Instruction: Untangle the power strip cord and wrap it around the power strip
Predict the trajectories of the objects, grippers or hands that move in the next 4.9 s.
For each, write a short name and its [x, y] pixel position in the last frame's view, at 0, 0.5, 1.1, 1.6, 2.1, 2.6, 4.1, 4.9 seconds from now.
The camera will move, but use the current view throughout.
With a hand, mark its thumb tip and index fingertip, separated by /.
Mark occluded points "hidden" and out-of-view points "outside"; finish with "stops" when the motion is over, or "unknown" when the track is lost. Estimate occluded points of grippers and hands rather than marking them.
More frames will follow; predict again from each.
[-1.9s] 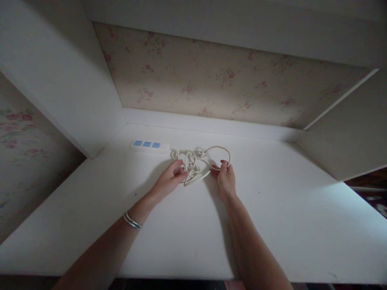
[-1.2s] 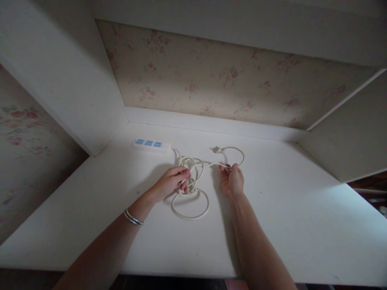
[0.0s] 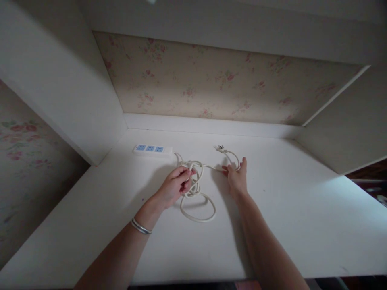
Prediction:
left hand: [193, 172]/[192, 174] [192, 168]/[198, 172] [185, 180]/[182, 193] [193, 169]/[200, 188] [200, 176]/[198, 168] [186, 165]/[184, 166] [208, 217]/[212, 203] [188, 176]/[187, 168]
right hand: [229, 165]/[241, 157] [198, 173]/[201, 162] [217, 166]/[220, 162] [212, 164]/[213, 161] [197, 175]/[191, 169] [204, 171]/[200, 168] [249, 160]/[251, 156] [241, 162]/[244, 157]

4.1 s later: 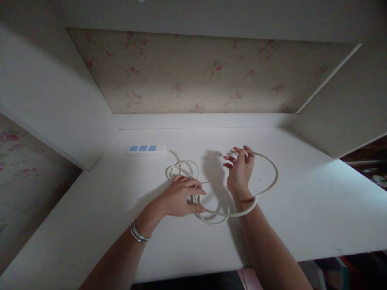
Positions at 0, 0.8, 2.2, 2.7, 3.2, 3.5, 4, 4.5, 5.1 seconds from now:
left hand: [203, 212]/[206, 198] [182, 173]/[181, 165] [186, 176]/[188, 174] [190, 173]/[192, 172] [193, 181]/[196, 170] [191, 175]/[194, 176] [191, 172]/[192, 175] [187, 175]/[185, 168] [184, 168]/[189, 173]
right hand: [241, 152]/[244, 147] [235, 155]/[238, 149] [231, 153]/[225, 158] [218, 158]/[218, 153] [199, 166]/[195, 162] [196, 169]/[192, 167] [196, 170]/[194, 163] [199, 165]/[201, 163] [201, 163]/[202, 158]

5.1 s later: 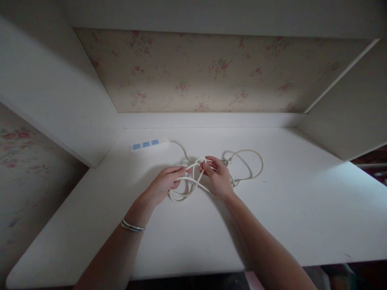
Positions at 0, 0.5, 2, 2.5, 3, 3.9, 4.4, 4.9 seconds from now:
left hand: [188, 168]/[192, 173] [181, 165]/[185, 166] [191, 191]/[198, 185] [166, 200]/[187, 204] [197, 177]/[201, 188] [189, 181]/[197, 183] [195, 172]/[204, 195] [198, 193]/[202, 195]
right hand: [204, 163]/[206, 158] [210, 159]/[209, 157] [215, 161]/[210, 156] [217, 157]/[215, 155] [198, 173]/[191, 171] [211, 163]/[206, 163] [201, 171]/[194, 166] [204, 165]/[199, 166]

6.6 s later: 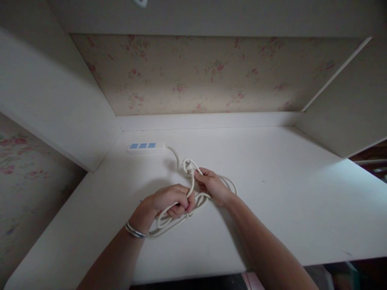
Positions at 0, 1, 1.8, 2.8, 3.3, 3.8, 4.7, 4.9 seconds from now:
left hand: [186, 208]/[188, 210] [177, 169]/[180, 170] [174, 162]/[169, 173] [178, 171]/[182, 165] [177, 170]/[184, 167] [181, 173]/[190, 172] [168, 165]/[174, 160] [168, 167]/[174, 163]
right hand: [194, 172]/[196, 179] [225, 157]/[224, 154] [194, 194]/[195, 198] [196, 179]/[196, 184] [230, 172]/[231, 185] [199, 166]/[189, 181] [208, 189]/[205, 187] [226, 178]/[223, 179]

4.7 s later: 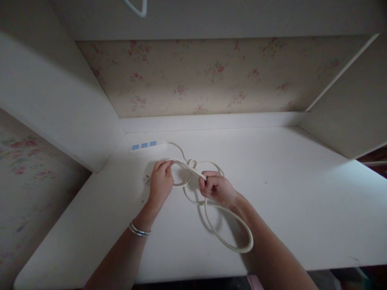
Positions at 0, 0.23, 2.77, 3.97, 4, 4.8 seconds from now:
white power strip with cord: [147, 146] [145, 147] hidden [111, 169] [111, 170] [137, 200]
left hand: [169, 166]/[175, 162] [168, 168]/[175, 164] [145, 158]/[147, 156] [124, 172]/[111, 172] [124, 172]/[110, 173] [152, 201]/[143, 184]
right hand: [208, 190]/[205, 189] [225, 180]/[222, 181] unknown

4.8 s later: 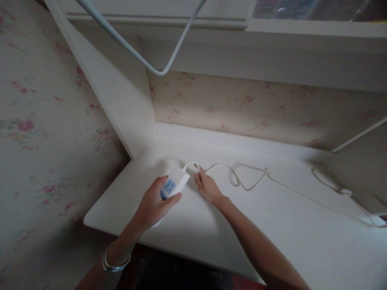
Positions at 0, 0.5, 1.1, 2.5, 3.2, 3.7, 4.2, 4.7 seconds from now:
white power strip with cord: [167, 190] [174, 181] [196, 228] [200, 238] [193, 201] [191, 198] [205, 239] [199, 208]
left hand: [180, 193]/[174, 180] [178, 185]/[176, 172] [194, 233]/[204, 219] [197, 245]/[211, 226] [189, 204]/[201, 181] [188, 200]/[196, 181] [200, 245]/[217, 223] [206, 221]/[205, 192]
right hand: [195, 175]/[195, 166] [207, 196]/[212, 200] [197, 206]/[201, 203] [208, 196]/[220, 209] [218, 202]/[219, 221] [210, 222]/[217, 228] [214, 187]/[229, 205] [216, 201]/[216, 219]

